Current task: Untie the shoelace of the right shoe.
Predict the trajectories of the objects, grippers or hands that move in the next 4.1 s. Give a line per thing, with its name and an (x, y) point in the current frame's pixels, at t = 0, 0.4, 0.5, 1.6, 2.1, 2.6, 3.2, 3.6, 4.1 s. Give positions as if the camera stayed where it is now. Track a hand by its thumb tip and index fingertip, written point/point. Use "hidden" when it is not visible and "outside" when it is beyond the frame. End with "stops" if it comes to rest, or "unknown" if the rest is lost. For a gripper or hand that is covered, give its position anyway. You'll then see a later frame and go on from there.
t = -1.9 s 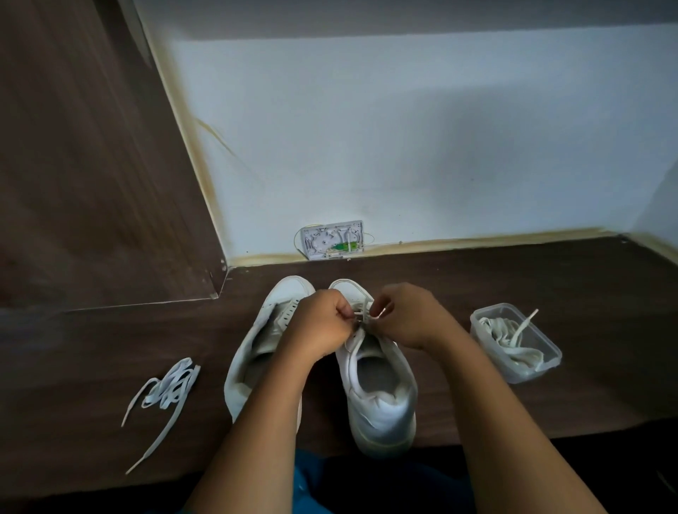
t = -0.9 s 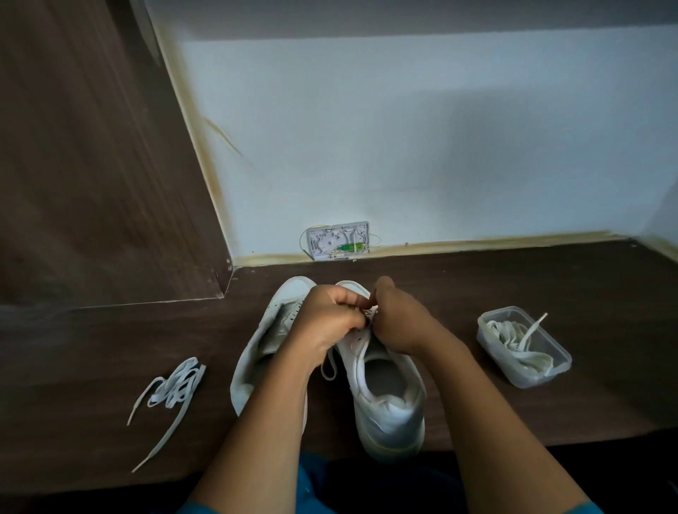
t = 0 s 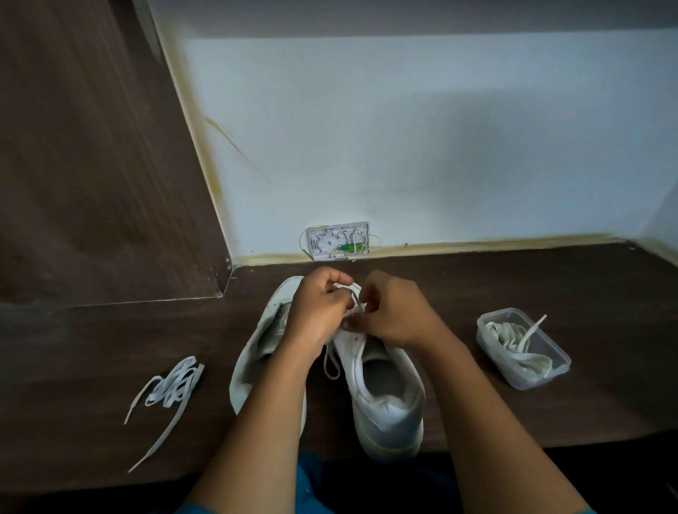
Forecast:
white shoelace: (354, 299) (355, 282) (353, 283) (346, 291) (370, 310) (372, 307) (364, 311) (362, 299) (356, 288)
left hand: (338, 296)/(353, 283) (346, 322)/(358, 314) (348, 319)/(361, 317) (351, 291)/(331, 271) (359, 324)/(375, 316) (350, 318)/(363, 320) (365, 338)/(370, 317) (357, 291)/(361, 295) (367, 301)/(371, 295)
right hand: (340, 323)/(357, 305) (353, 265)/(358, 281) (353, 265)/(356, 279) (375, 308)/(384, 318) (383, 304)/(394, 322) (378, 318)/(379, 296) (367, 310)/(367, 315) (370, 313)/(367, 303) (367, 288)/(361, 284)

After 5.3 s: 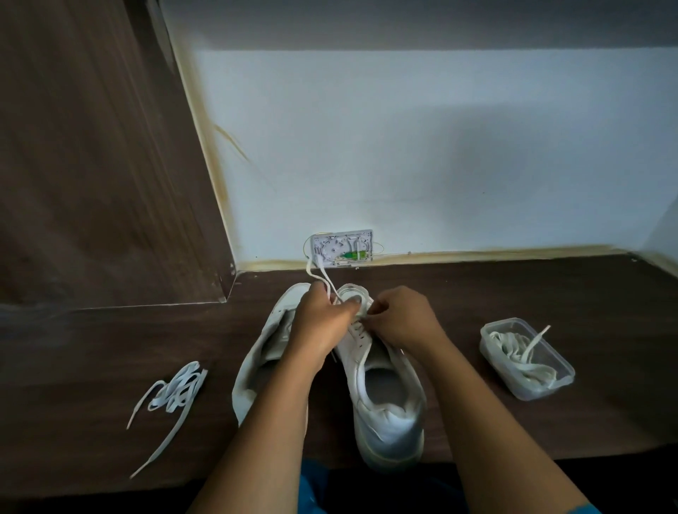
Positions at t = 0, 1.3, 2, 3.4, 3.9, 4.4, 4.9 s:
white shoelace: (333, 290) (374, 309) (379, 326) (374, 296) (368, 281) (351, 283) (375, 275)
left hand: (355, 298)/(340, 304) (356, 319)/(356, 330) (367, 328)/(368, 333) (379, 311)/(380, 305) (369, 294)/(370, 291) (362, 275)/(370, 278) (360, 289)/(363, 270)
right hand: (361, 316)/(368, 327) (379, 324)/(372, 325) (388, 323)/(373, 327) (381, 292)/(375, 297) (382, 302)/(383, 310) (377, 310)/(375, 300) (447, 268)/(455, 271)

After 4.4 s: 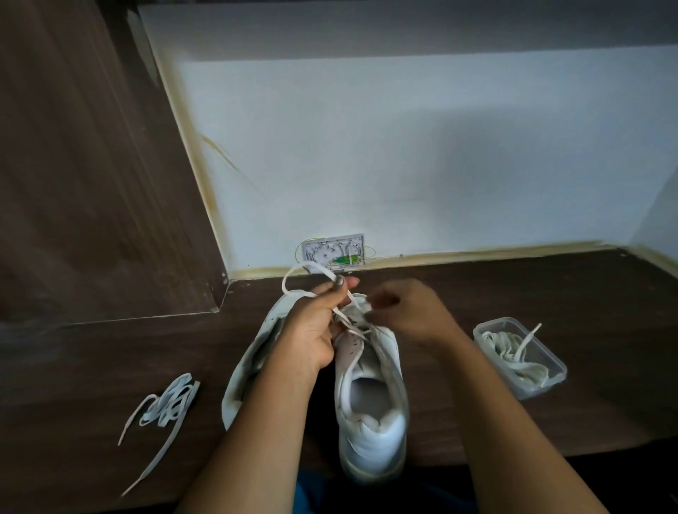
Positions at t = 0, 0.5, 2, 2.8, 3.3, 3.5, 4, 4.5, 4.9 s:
white shoelace: (341, 288) (365, 280) (360, 315) (350, 297) (346, 281) (357, 283) (384, 326) (365, 319) (372, 323)
left hand: (351, 280)/(360, 283) (350, 294)/(352, 276) (356, 319)/(357, 325) (351, 289)/(356, 293) (338, 269)/(346, 276) (340, 281)/(341, 276) (356, 329)/(357, 335) (363, 295)/(358, 317) (355, 332)/(365, 331)
right hand: (368, 315)/(366, 305) (437, 270)/(445, 273) (364, 309)/(363, 305) (354, 331)/(349, 329) (347, 324)/(346, 321) (353, 286)/(352, 299) (386, 305)/(394, 300) (353, 330)/(350, 317) (382, 321)/(376, 315)

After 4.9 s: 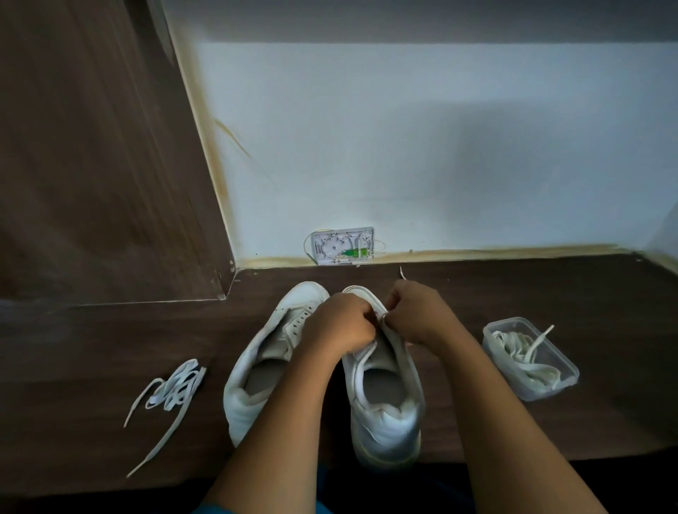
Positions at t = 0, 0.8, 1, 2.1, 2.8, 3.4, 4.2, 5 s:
white shoelace: (381, 317) (381, 315) (376, 308) (377, 288) (359, 297) (350, 280) (362, 346) (370, 313)
left hand: (364, 325)/(374, 325) (361, 302)/(360, 308) (376, 303)/(380, 307) (379, 319)/(388, 321) (360, 289)/(366, 273) (358, 274)/(367, 283) (367, 321)/(363, 313) (373, 297)/(376, 300)
right hand: (392, 315)/(386, 309) (394, 313)/(377, 313) (384, 315)/(374, 314) (373, 278)/(372, 288) (377, 292)/(368, 294) (371, 315)/(370, 315) (376, 318)/(362, 317) (377, 295)/(373, 294)

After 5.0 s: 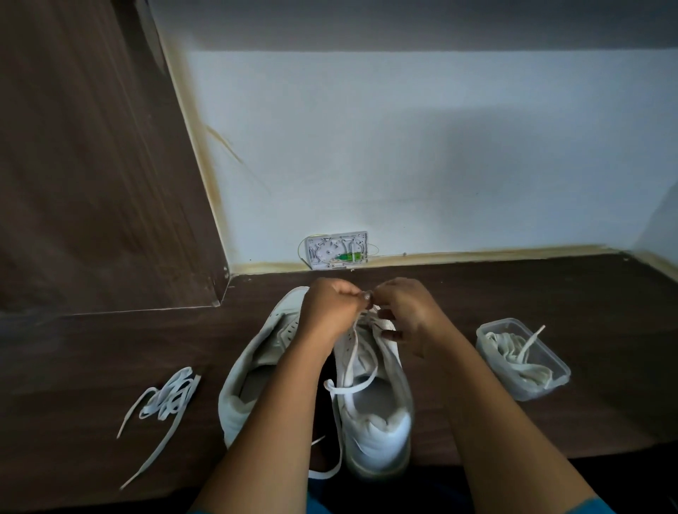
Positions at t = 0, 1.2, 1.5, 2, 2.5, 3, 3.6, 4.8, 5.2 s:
white shoelace: (364, 317) (360, 294) (365, 294) (361, 284) (373, 298) (381, 320) (357, 339) (363, 340) (362, 321)
left hand: (367, 301)/(370, 304) (360, 287)/(371, 282) (362, 290)/(369, 288) (363, 277)/(376, 279) (366, 312)/(364, 318) (351, 318)/(359, 317) (347, 324)/(359, 329) (351, 323)/(370, 321) (352, 318)/(367, 317)
right hand: (371, 299)/(367, 298) (363, 309)/(361, 308) (361, 288)/(366, 305) (362, 319)/(356, 308) (394, 260)/(394, 269) (401, 282)/(389, 292) (368, 326)/(362, 326) (367, 328)/(369, 329) (378, 309)/(362, 300)

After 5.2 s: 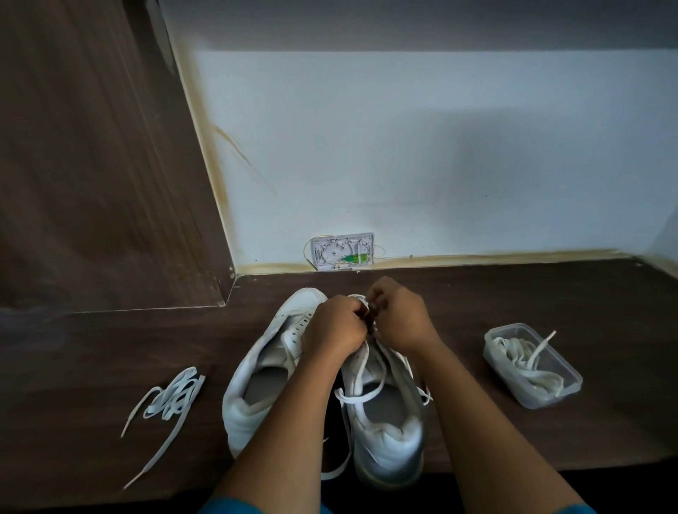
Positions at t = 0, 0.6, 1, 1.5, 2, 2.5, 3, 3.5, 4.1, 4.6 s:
white shoelace: (369, 323) (375, 314) (376, 302) (370, 284) (365, 276) (378, 264) (363, 323) (363, 328) (360, 303) (361, 286)
left hand: (358, 321)/(373, 320) (367, 311)/(377, 314) (370, 328)/(383, 324) (369, 309)/(379, 308) (372, 277)/(384, 278) (377, 282)/(389, 281) (346, 325)/(349, 327) (347, 323)/(352, 322) (350, 299)/(363, 300) (359, 280)/(363, 272)
right hand: (384, 312)/(368, 302) (388, 304)/(372, 300) (384, 290)/(373, 291) (383, 291)/(382, 300) (381, 307)/(381, 317) (402, 250)/(400, 267) (371, 317)/(369, 301) (370, 319)/(359, 317) (353, 312)/(357, 320) (351, 307)/(352, 318)

